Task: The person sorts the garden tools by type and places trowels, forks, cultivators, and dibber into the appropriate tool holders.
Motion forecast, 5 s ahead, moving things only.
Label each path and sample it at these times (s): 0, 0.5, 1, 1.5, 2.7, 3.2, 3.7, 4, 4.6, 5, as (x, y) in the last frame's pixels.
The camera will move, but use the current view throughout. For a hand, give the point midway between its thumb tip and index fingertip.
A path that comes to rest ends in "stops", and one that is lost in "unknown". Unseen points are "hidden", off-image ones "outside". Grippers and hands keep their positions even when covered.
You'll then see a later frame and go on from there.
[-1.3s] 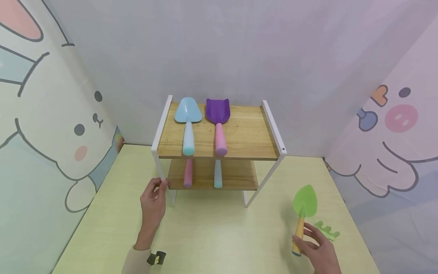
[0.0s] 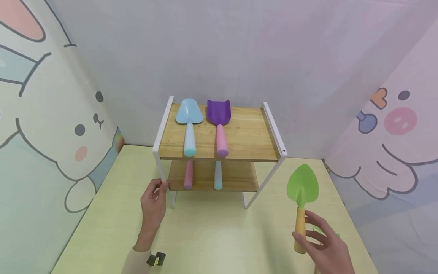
green trowel with yellow handle: (301, 205) (298, 198) (290, 191) (280, 180) (263, 144) (259, 135) (256, 133) (252, 129) (250, 124) (250, 124)
right hand: (300, 225) (298, 221) (292, 217) (285, 206) (267, 165) (262, 153) (256, 147) (255, 140) (251, 134) (251, 132)

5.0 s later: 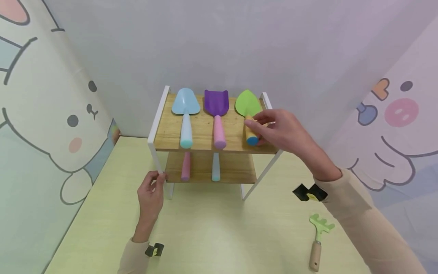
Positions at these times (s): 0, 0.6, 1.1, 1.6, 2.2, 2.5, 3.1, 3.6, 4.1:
right hand: (250, 124) (261, 132) (266, 149) (273, 164) (274, 178) (277, 185) (280, 195) (286, 204) (295, 212)

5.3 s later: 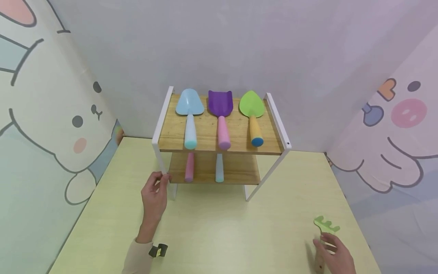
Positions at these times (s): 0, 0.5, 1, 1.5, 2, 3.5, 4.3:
green hand rake with wooden handle: (322, 241) (321, 243) (322, 243) (323, 242) (321, 233) (303, 227) (283, 225)
right hand: (321, 240) (326, 252) unknown

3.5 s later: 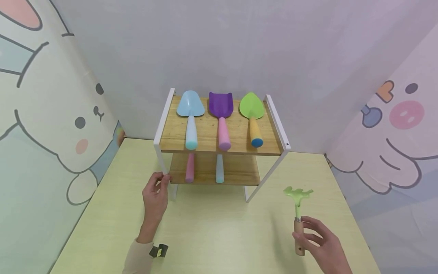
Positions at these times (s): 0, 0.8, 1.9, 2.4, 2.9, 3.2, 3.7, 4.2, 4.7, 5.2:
green hand rake with wooden handle: (298, 218) (280, 216) (251, 195) (248, 183) (246, 172) (245, 168) (242, 163) (241, 161) stops
right hand: (299, 228) (281, 228) (252, 207) (248, 193) (245, 181) (243, 176) (239, 171) (239, 173) (244, 169) (241, 164)

